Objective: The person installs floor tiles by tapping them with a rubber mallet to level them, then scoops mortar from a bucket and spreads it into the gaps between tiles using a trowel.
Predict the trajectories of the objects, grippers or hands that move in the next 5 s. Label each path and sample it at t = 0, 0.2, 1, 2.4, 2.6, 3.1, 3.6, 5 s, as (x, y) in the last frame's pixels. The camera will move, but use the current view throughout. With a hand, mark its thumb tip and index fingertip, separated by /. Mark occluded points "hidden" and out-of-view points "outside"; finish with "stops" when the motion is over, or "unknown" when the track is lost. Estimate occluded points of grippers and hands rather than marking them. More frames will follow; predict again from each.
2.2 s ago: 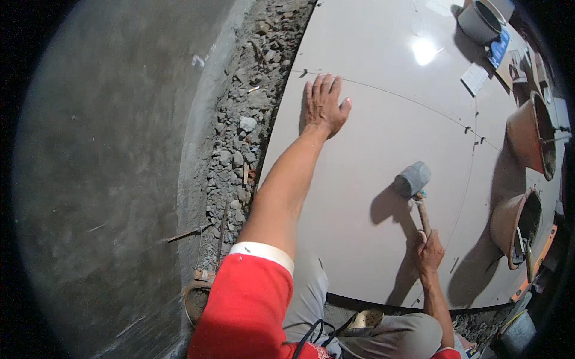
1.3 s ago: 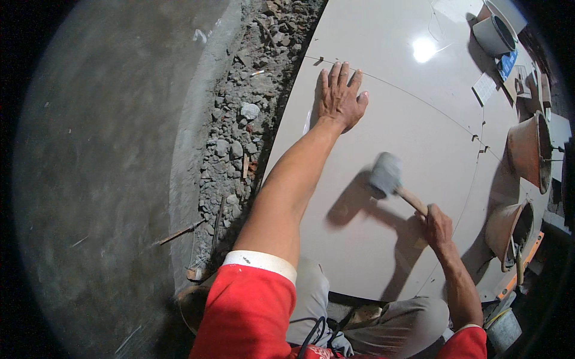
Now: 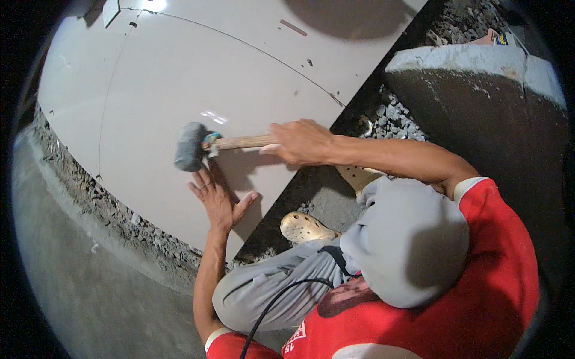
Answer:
rubber mallet with wooden handle: (214, 144) (253, 147) (227, 171) (333, 147) (331, 150) (303, 156) (310, 135) (344, 42)
left hand: (248, 191)/(205, 166) (268, 188)/(220, 161) (271, 192)/(223, 175) (316, 127)/(308, 90) (306, 133)/(301, 93) (255, 170)/(217, 116) (254, 151)/(226, 100) (240, 26)/(206, 18)
right hand: (266, 151)/(278, 138) (308, 159)/(313, 148) (295, 159)/(299, 140) (372, 168)/(380, 156) (370, 168)/(377, 155) (353, 159)/(358, 145) (357, 154)/(361, 143) (352, 68)/(358, 81)

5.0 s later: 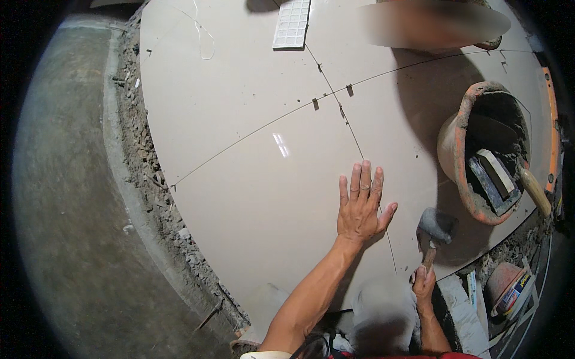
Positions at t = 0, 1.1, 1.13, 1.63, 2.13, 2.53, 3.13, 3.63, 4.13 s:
rubber mallet with wooden handle: (433, 241) (437, 233) (437, 231) (439, 219) (425, 227) (301, 248) (273, 266) (295, 225) (306, 212)
orange bucket of mortar with wire handle: (241, 348) (241, 348) (241, 348) (241, 348) (241, 348) (241, 348) (241, 348) (241, 348) (262, 328)
left hand: (393, 204)/(378, 169) (391, 201)/(373, 167) (391, 199)/(372, 167) (386, 207)/(383, 181) (280, 276)/(260, 255) (285, 278)/(257, 272) (285, 275)/(258, 269) (235, 348)/(228, 343) (266, 355)/(269, 352)
right hand: (422, 267)/(418, 272) (423, 262)/(418, 267) (424, 262)/(419, 266) (430, 242)/(428, 249) (439, 242)/(438, 235) (355, 250)/(364, 238) (312, 265)/(324, 258) (335, 228)/(345, 221) (330, 219)/(344, 207)

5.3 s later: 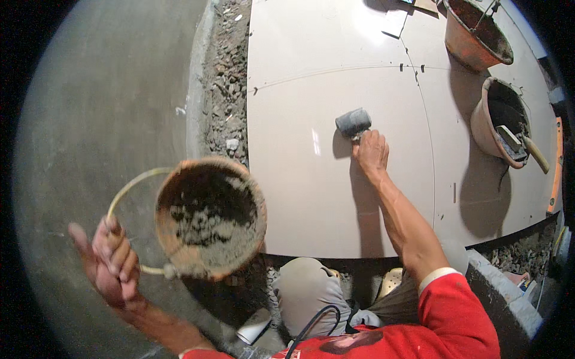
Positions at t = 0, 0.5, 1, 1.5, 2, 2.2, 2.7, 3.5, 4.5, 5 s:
orange bucket of mortar with wire handle: (211, 218) (275, 28) (298, 25) stops
steel trowel with wooden handle: (527, 144) (527, 144) (527, 144) (527, 144) (527, 144) (521, 134) (515, 132) (481, 166) (316, 205) (310, 237)
left hand: (75, 222)/(109, 217) outside/(215, 0) outside (272, 186)/(261, 171) (302, 239)/(291, 211) (302, 240)/(293, 209) (301, 238)/(295, 205) (306, 232)/(299, 200) (282, 241)/(279, 229) (241, 257)/(236, 248)
right hand: (357, 144)/(365, 140) (355, 154)/(363, 148) (356, 155)/(364, 151) (350, 144)/(360, 140) (518, 116)/(518, 111) (525, 142)/(531, 138) (516, 146)/(533, 140) (446, 196)/(464, 191) (354, 241)/(361, 221) (342, 272)/(347, 255)

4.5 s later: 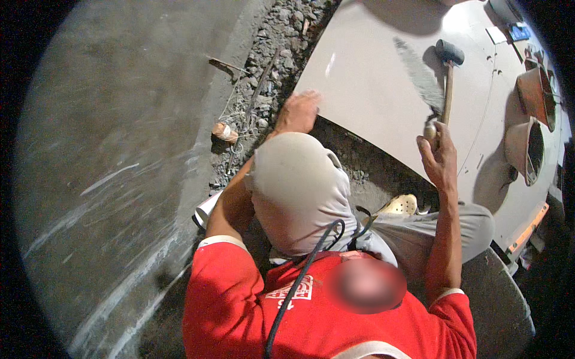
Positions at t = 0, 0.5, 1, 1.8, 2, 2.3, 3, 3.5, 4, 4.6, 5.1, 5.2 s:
steel trowel with wooden handle: (424, 83) (462, 96) (484, 124) (560, 151) hidden hidden outside outside outside (493, 48) (359, 156) (346, 160)
left hand: (314, 112)/(316, 98) (269, 101)/(265, 90) (253, 96)/(249, 88) (341, 98)/(357, 75) (351, 82)/(375, 55) (364, 76)/(384, 39) (367, 83)/(386, 45) (366, 82)/(387, 43) (366, 79)/(388, 41) (366, 67)/(378, 44) (292, 97)/(300, 91) (286, 104)/(299, 98)
right hand: (424, 139)/(431, 128) (449, 150)/(443, 141) (459, 155)/(449, 152) (541, 179)/(535, 178) (551, 138)/(550, 137) unknown

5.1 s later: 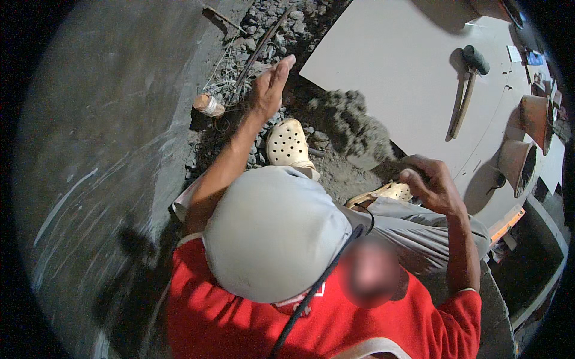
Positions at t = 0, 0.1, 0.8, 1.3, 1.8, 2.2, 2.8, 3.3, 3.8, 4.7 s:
steel trowel with wooden handle: (364, 148) (348, 151) (366, 137) (346, 112) (337, 122) (341, 117) (362, 131) (330, 118) (339, 112) (324, 116)
left hand: (281, 64)/(290, 57) (272, 71)/(287, 65) (280, 93)/(284, 82) (288, 95)/(291, 83) (289, 89)/(289, 76) (288, 90)/(288, 78) (292, 92)/(289, 80) (282, 81)/(286, 69) (296, 83)/(299, 69) (280, 76)/(289, 66)
right hand: (405, 169)/(403, 175) (390, 173)/(392, 185) (384, 175)/(395, 171) (370, 143)/(381, 139) (353, 156)/(364, 155) (355, 157)/(362, 168) (368, 164)/(379, 173) (346, 155)/(361, 153) (341, 152)/(353, 164) (333, 155)/(345, 155)

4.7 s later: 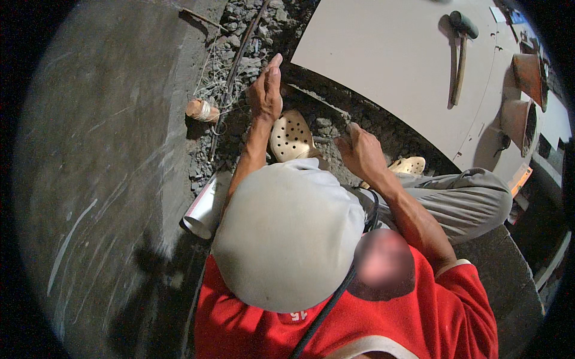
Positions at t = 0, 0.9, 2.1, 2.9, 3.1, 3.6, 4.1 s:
steel trowel with wooden handle: (323, 101) (326, 98) (352, 93) (395, 129) (395, 134) (349, 112) (387, 137)
left hand: (272, 68)/(278, 56) (287, 71)/(287, 56) (284, 77)/(279, 58) (285, 82)/(278, 64) (286, 79)/(279, 62) (276, 83)/(268, 66) unknown
right hand: (339, 140)/(351, 138) (337, 134)/(347, 142) (370, 128)/(382, 126) (408, 161)/(416, 162) (411, 167)/(419, 168) (354, 153)/(365, 160) (390, 170)/(394, 173)

